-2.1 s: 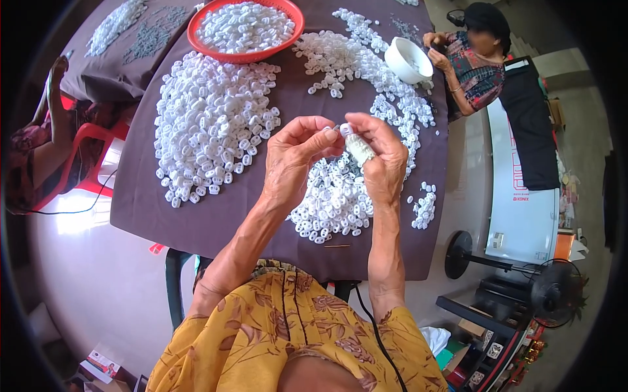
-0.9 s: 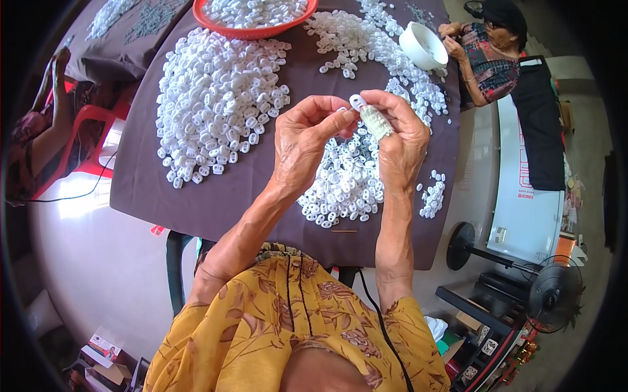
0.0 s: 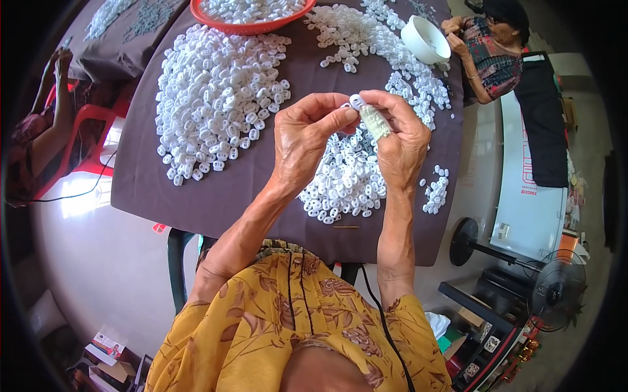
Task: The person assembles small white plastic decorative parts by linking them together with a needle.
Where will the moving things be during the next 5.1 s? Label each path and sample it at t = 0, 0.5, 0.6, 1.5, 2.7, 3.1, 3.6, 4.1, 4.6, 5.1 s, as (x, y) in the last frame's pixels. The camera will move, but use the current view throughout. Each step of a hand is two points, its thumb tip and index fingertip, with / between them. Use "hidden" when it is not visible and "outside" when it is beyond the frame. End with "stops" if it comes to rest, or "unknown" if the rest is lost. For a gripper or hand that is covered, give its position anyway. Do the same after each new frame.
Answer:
white oval plastic shell: (356, 101) (351, 103) (351, 103) (353, 104) (352, 105) (350, 105) (350, 109) (351, 115) (349, 123) (351, 130)
left hand: (350, 112)/(350, 102) (349, 112)/(348, 104) (349, 112)/(347, 104) (347, 109)/(351, 114) (349, 109)/(351, 111) (343, 105)/(348, 111) (335, 98)/(343, 114) (343, 109)/(346, 117) (339, 110)/(344, 119) (340, 118)/(343, 125)
right hand: (369, 113)/(362, 96) (361, 112)/(360, 101) (359, 112)/(358, 101) (367, 112)/(362, 97) (365, 113)/(360, 99) (357, 115)/(358, 99) (357, 124)/(355, 97) (352, 130)/(352, 106) (355, 135)/(350, 112) (361, 140)/(352, 119)

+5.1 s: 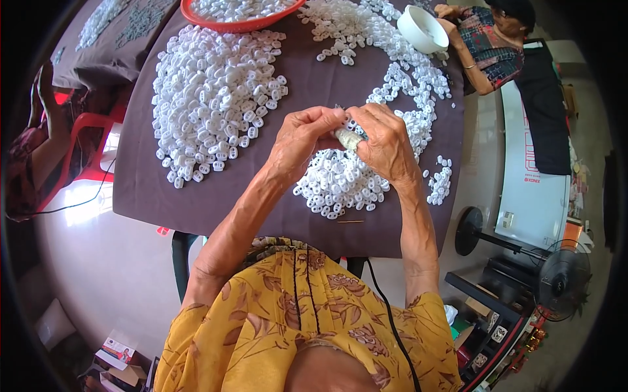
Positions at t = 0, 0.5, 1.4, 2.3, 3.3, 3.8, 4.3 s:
white oval plastic shell: (351, 124) hidden hidden (306, 143) hidden hidden hidden
left hand: (339, 112)/(343, 120) (336, 155)/(336, 162) (329, 161)/(331, 167) (301, 144)/(305, 145) (290, 167)/(290, 158) (325, 157)/(327, 140) (324, 152)/(323, 141)
right hand: (362, 135)/(352, 113) (346, 167)/(347, 160) (344, 167)/(344, 168) (346, 161)/(345, 152) (356, 164)/(340, 152) (361, 152)/(350, 140) (363, 116)/(355, 108)

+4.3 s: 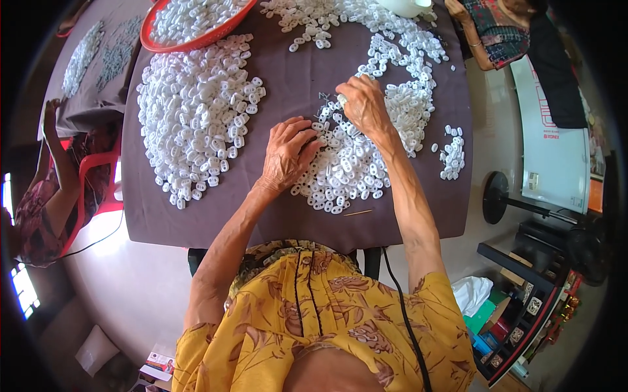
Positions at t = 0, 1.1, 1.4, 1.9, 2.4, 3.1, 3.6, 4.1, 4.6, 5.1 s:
small white plastic insert: hidden hidden hidden hidden (327, 116) (323, 117) (323, 119) (316, 114) (328, 136) (316, 116)
left hand: (318, 144)/(314, 134) (312, 189)/(317, 191) (318, 173)/(324, 177) (304, 139)/(306, 131) (324, 121)/(324, 112) (323, 124)/(320, 113) (323, 128)/(321, 116) (313, 118)/(315, 110) (317, 124)/(328, 122) (316, 120)/(319, 116)
right hand: (354, 98)/(344, 91) (332, 192)/(322, 190) (340, 179)/(332, 174) (354, 171)/(343, 161) (372, 147)/(347, 123) (359, 131)/(340, 114) (361, 139)/(341, 114) (349, 128)/(333, 107) (366, 140)/(330, 123) (335, 122)/(330, 113)

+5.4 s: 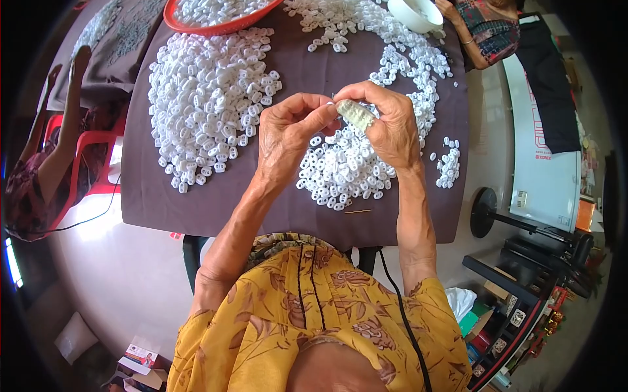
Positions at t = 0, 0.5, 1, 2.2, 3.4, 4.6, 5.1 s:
small white plastic insert: (330, 104) (305, 96) (306, 100) (315, 104) (333, 114) (331, 114) (326, 114)
tiny gray metal spring: (333, 97) (313, 94) (312, 102) hidden (342, 113) hidden (336, 115)
left hand: (332, 108)/(336, 109) (306, 100)/(310, 100) (303, 100)/(309, 102) (318, 106)/(317, 106) (334, 121)/(337, 115) (334, 122)/(334, 118) (326, 120)/(329, 116)
right hand: (344, 109)/(341, 100) (332, 124)/(324, 117) (352, 103)/(338, 90) (352, 112)/(342, 106) (371, 124)/(352, 106) (366, 126)/(347, 110) (359, 121)/(343, 102)

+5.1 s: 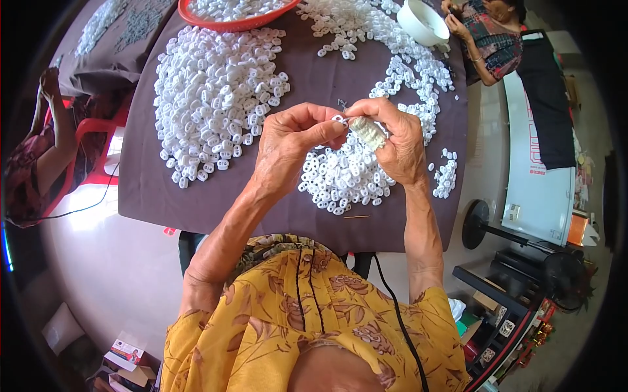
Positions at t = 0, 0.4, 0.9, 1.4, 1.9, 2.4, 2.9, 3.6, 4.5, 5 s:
small white plastic insert: (338, 120) (337, 119) (318, 112) (309, 112) (345, 109) (371, 107) (383, 109) (370, 103) (367, 103) (365, 103)
tiny gray metal spring: (346, 121) (337, 116) (326, 110) (316, 109) (353, 106) (380, 106) (392, 107) hidden hidden hidden
white oval plastic shell: hidden hidden hidden hidden (363, 101) (390, 107) (405, 96) (387, 90) (384, 91) (380, 93)
left hand: (337, 125)/(340, 121) (339, 123)/(341, 121) (319, 116)/(320, 115) (309, 114)/(311, 118) (348, 111)/(349, 110) (375, 110)/(373, 109) (387, 112)/(387, 111) (376, 108)/(377, 107) stops
right hand: (368, 128)/(354, 109) (369, 132)/(352, 118) (345, 123)/(337, 118) (337, 125)/(336, 125) (372, 105)/(367, 95) (399, 116)/(397, 100) (420, 104)/(413, 89) (408, 103)/(395, 82) (402, 99)/(391, 82) (402, 106)/(388, 85)

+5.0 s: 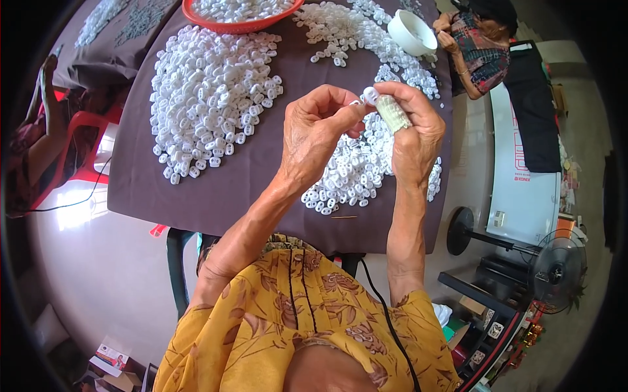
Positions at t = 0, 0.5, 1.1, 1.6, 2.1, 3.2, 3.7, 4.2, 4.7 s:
white oval plastic shell: (370, 95) (369, 96) (368, 99) (370, 98) (363, 99) (354, 105) (356, 109) (353, 111) (353, 120)
left hand: (362, 108)/(362, 108) (361, 108)/(361, 108) (358, 106)/(360, 107) (362, 108)/(362, 104) (360, 105)/(360, 103) (340, 90)/(347, 106) (347, 99)/(353, 110) (345, 102)/(350, 111) (345, 107)/(349, 116)
right hand: (389, 107)/(378, 88) (385, 109)/(375, 90) (387, 113)/(376, 93) (383, 108)/(378, 91) (381, 111)/(371, 92) (363, 123)/(360, 96) (361, 127)/(359, 101) (361, 128)/(359, 104) (362, 129)/(358, 114)

